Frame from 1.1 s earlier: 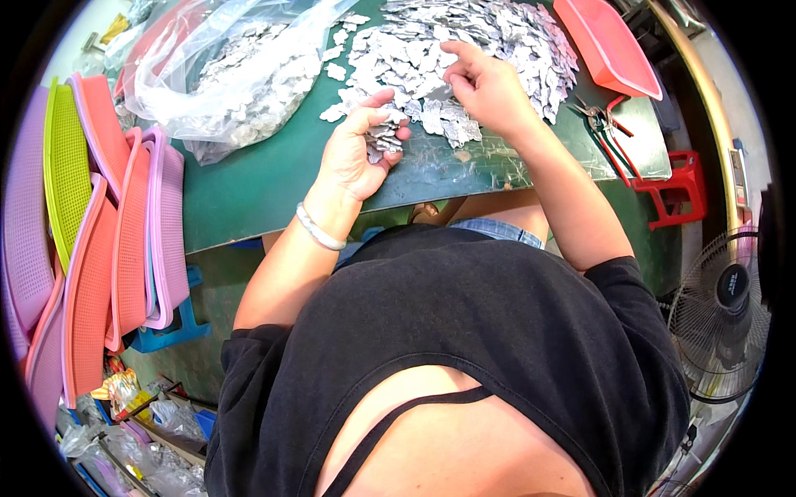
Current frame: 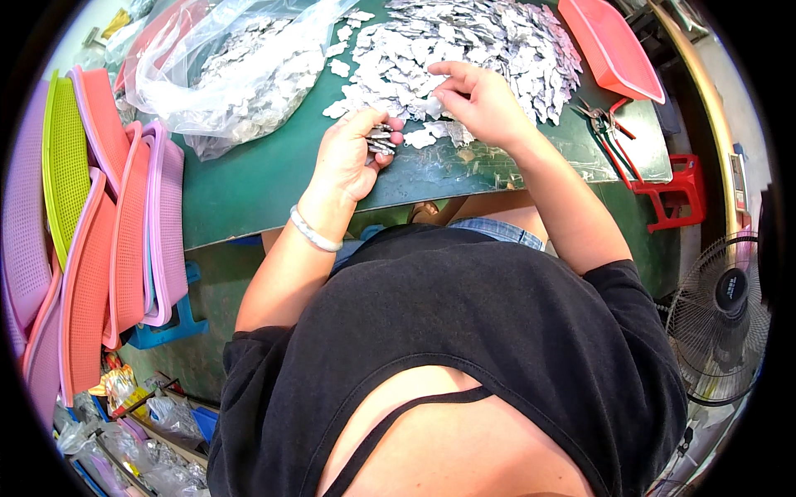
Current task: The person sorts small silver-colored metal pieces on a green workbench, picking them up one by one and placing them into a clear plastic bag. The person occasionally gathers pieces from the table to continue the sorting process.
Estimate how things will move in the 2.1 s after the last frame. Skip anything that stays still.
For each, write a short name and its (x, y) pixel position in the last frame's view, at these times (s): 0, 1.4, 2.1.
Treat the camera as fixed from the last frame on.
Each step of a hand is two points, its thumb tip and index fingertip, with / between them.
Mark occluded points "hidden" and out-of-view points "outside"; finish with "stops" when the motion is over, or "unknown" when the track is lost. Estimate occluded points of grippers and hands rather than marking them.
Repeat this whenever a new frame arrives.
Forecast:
single flat silver metal piece: (430, 86) (406, 117) (408, 124)
right hand: (440, 95)/(430, 75) (420, 115)/(412, 78) (419, 123)/(411, 84)

